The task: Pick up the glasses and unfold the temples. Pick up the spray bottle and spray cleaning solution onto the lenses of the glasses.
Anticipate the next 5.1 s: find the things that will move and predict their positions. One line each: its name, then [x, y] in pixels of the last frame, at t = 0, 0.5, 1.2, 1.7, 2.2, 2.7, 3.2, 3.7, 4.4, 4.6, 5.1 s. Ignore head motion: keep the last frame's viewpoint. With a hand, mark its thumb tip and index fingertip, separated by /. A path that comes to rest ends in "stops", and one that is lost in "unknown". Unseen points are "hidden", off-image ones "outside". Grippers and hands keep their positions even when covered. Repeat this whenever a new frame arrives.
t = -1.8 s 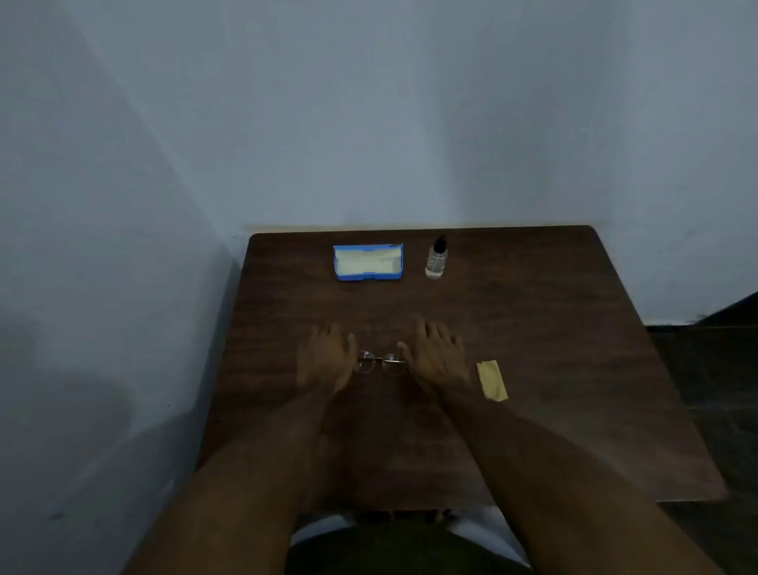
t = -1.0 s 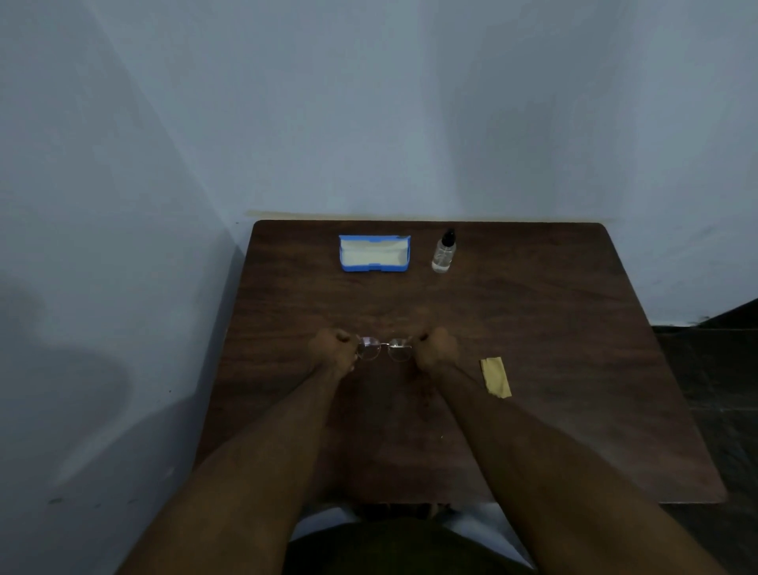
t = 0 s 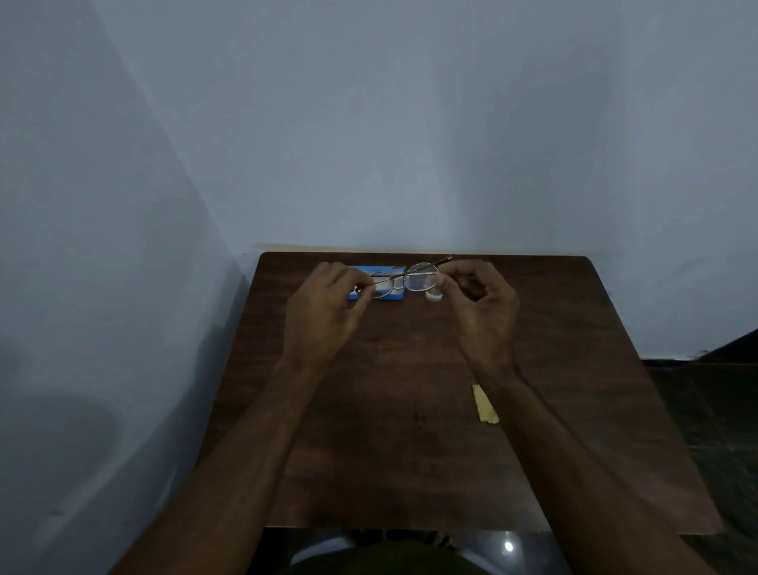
wire-rimmed glasses: [399, 279] [410, 282] [400, 272] [395, 287] [398, 294] [394, 292] [386, 288] [377, 270] [355, 244] [351, 248] [354, 250]
clear spray bottle with black nozzle: [435, 286] [435, 286] [435, 286] [435, 286] [435, 286] [435, 286] [436, 282] [441, 266] [393, 282] [374, 286] [387, 289]
left hand: [367, 285]/[364, 283] [362, 265]/[358, 264] [353, 268]/[348, 266] [350, 272]/[348, 266] [357, 295]/[364, 284] [358, 295]/[362, 291] [348, 296]/[352, 291] [338, 280]/[343, 272] [314, 249]/[323, 244] stops
right hand: [439, 277]/[444, 270] [448, 290]/[452, 284] [451, 267]/[451, 266] [441, 271]/[444, 260] [445, 281]/[437, 291] [456, 289]/[449, 284] [433, 287]/[443, 276] [432, 257]/[440, 253] [367, 284]/[388, 240] [351, 291]/[360, 225] [371, 295]/[372, 238]

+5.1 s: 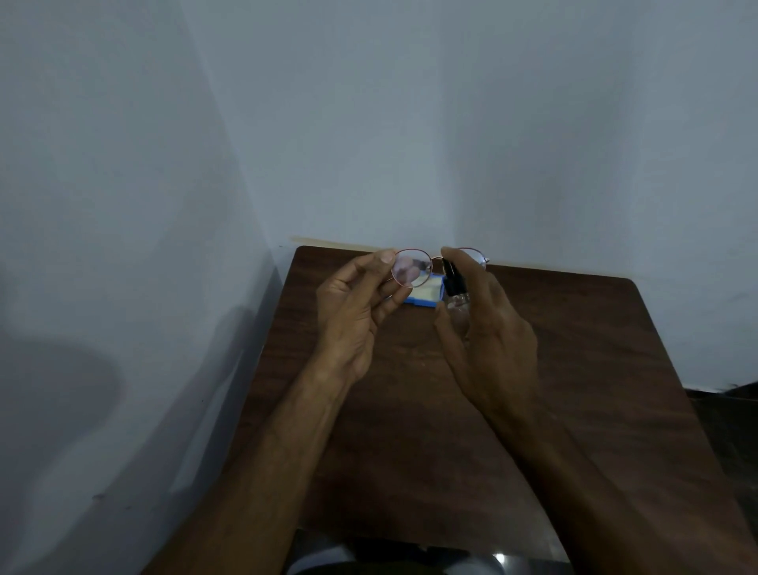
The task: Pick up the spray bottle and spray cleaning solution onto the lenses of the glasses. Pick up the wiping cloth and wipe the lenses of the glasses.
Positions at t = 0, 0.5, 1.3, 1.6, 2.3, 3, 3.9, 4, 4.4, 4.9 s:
wire-rimmed glasses: [436, 263] [438, 266] [426, 273] [421, 272] [419, 276] [432, 302] [473, 320] [475, 320] [470, 317] [474, 309]
clear spray bottle with black nozzle: [458, 305] [467, 312] [498, 322] [492, 320] [476, 310] [488, 410] [476, 426] stops
yellow wiping cloth: [526, 422] [526, 422] [526, 422] [526, 422] [526, 422] [526, 422] [519, 416] [520, 415] [522, 407] [520, 351]
left hand: [388, 261]/[394, 255] [389, 263]/[395, 258] [379, 271]/[384, 263] [373, 270]/[379, 261] [379, 273]/[382, 266] [394, 298]/[401, 293] [434, 312]/[441, 308] [435, 313]/[442, 308] [431, 310]/[438, 306] [434, 303]/[440, 299]
right hand: [442, 310]/[453, 252] [453, 316]/[463, 258] [481, 321]/[502, 270] [477, 318]/[494, 270] [451, 302]/[491, 257] [465, 407]/[486, 392] [531, 414]/[542, 413] [527, 415]/[540, 414] [524, 406]/[523, 409] [526, 350]/[531, 344]

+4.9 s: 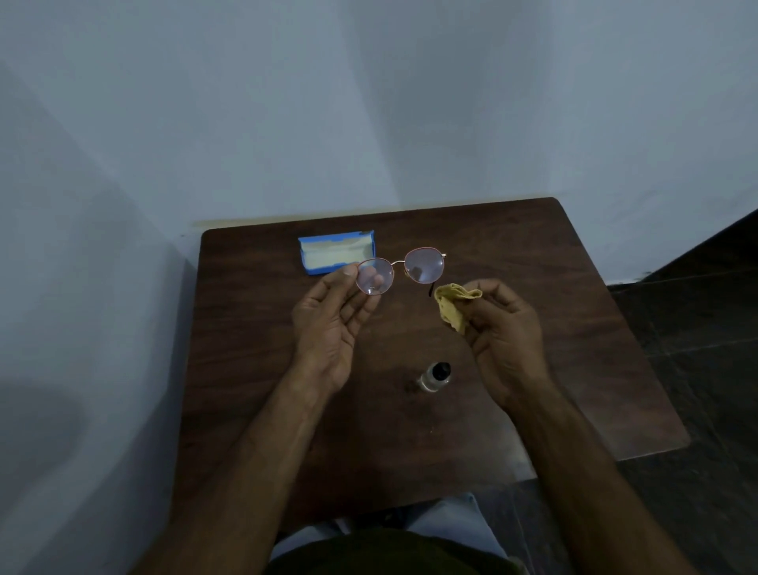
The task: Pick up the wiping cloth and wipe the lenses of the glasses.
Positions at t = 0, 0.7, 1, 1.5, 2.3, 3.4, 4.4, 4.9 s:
wire-rimmed glasses: [399, 269] [392, 247] [396, 241] [396, 246] [390, 259] [411, 253] [405, 245] [390, 259]
yellow wiping cloth: [454, 303] [365, 276] [357, 264] [369, 266] [381, 251] [376, 292] [399, 260] [409, 245]
left hand: [354, 273]/[360, 265] [352, 264]/[358, 260] [352, 262]/[359, 255] [351, 262]/[359, 254] [362, 267]/[375, 258] [356, 268]/[367, 258] [346, 257]/[356, 251] [336, 261]/[346, 253]
right hand: [459, 301]/[462, 295] [379, 279]/[373, 269] [365, 274]/[364, 260] [384, 273]/[384, 267] [393, 260]/[390, 251] [374, 296]/[370, 276] [375, 277]/[369, 264] [414, 242]/[412, 238]

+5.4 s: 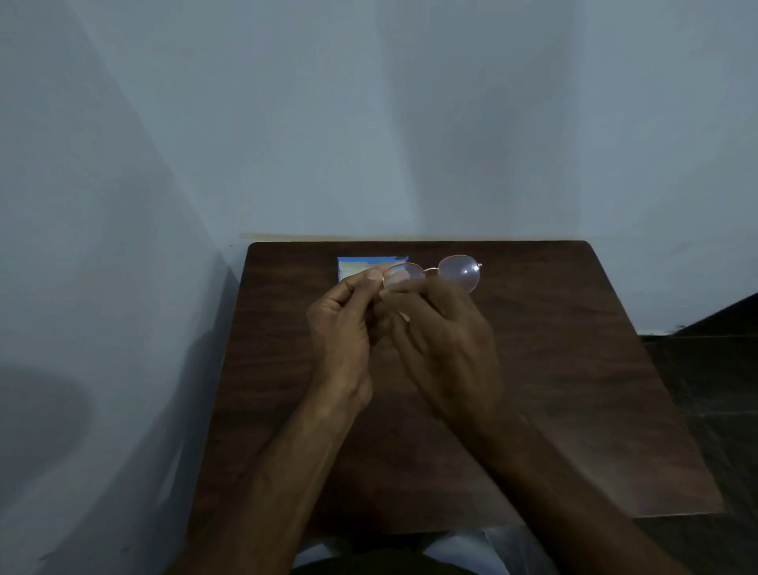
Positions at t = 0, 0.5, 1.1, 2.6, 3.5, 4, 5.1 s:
wire-rimmed glasses: [431, 275] [417, 275] [410, 275] [419, 277] [390, 268] [386, 269] [379, 261]
yellow wiping cloth: [404, 315] [422, 261] hidden hidden [447, 272] [444, 264] [417, 243]
left hand: [376, 280]/[385, 272] [381, 276]/[391, 270] [376, 278]/[389, 271] [376, 277]/[392, 272] [329, 260]/[340, 250] [375, 251]/[359, 222] [381, 259]/[379, 252]
right hand: [398, 318]/[395, 298] [429, 272]/[428, 266] [412, 285]/[409, 276] [428, 292]/[421, 280] [454, 259]/[451, 258] [448, 253]/[444, 250] [432, 244]/[435, 242]

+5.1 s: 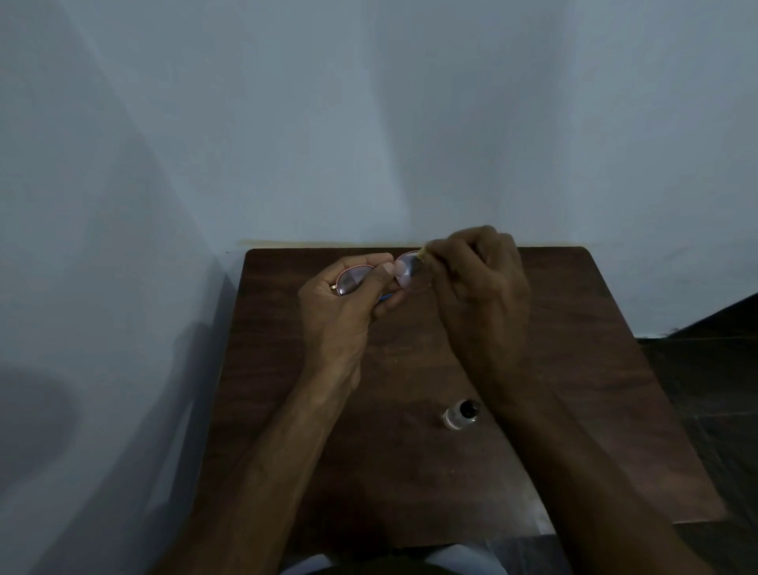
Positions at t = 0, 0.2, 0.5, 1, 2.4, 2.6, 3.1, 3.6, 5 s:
wire-rimmed glasses: [385, 273] [383, 273] [380, 271] [391, 283] [406, 283] [412, 288] [417, 287] [422, 287] [444, 277]
yellow wiping cloth: [424, 255] [426, 257] [429, 260] [433, 264] hidden [453, 269] [429, 291] [459, 260] hidden
left hand: [387, 271]/[385, 263] [385, 272]/[386, 264] [380, 272]/[380, 263] [389, 280]/[392, 270] [409, 280]/[407, 266] [413, 283]/[409, 270] [420, 285]/[414, 264] [420, 285]/[416, 269] [378, 283]/[419, 267]
right hand: [440, 256]/[442, 254] [412, 287]/[412, 277] [410, 292]/[403, 275] [433, 266]/[433, 261] [439, 281]/[439, 271] [457, 276]/[459, 269] [439, 300]/[442, 292] [468, 263]/[468, 261] [407, 309]/[396, 292]

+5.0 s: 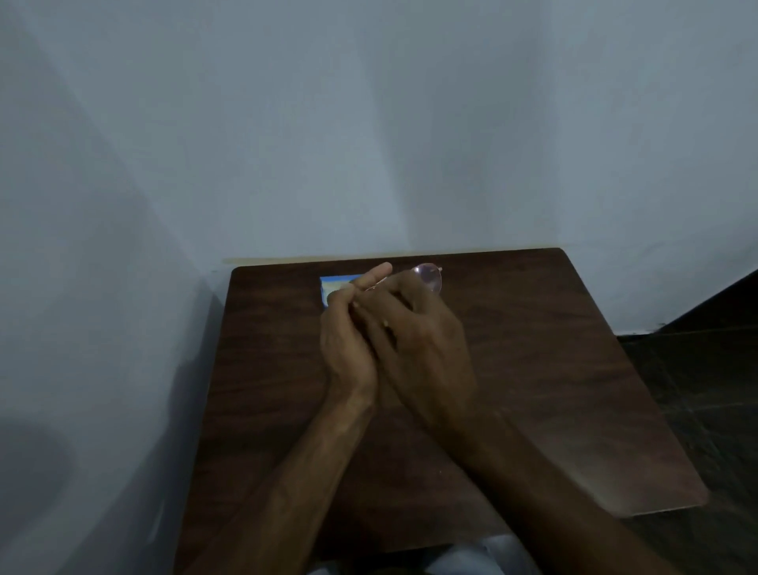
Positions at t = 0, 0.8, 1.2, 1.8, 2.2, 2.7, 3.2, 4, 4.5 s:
wire-rimmed glasses: [409, 283] [397, 282] [395, 287] [395, 293] [399, 290] [408, 303] [427, 297] [411, 306] [409, 297]
yellow wiping cloth: hidden [382, 305] [423, 264] [432, 265] [426, 274] [417, 287] [400, 315] [446, 287] [444, 307]
left hand: [346, 292]/[385, 275] [354, 299]/[385, 275] [368, 292]/[388, 276] [357, 292]/[382, 279] [362, 289]/[387, 275] [370, 298]/[398, 285] [365, 310]/[393, 304] [388, 301]/[404, 291] [374, 296]/[397, 287]
right hand: [371, 315]/[361, 300] [389, 311]/[389, 300] [430, 264]/[430, 258] [436, 263]/[437, 259] [428, 279]/[428, 269] [425, 292]/[427, 289] [387, 308]/[384, 306] [446, 283]/[447, 280] [430, 299]/[430, 292]

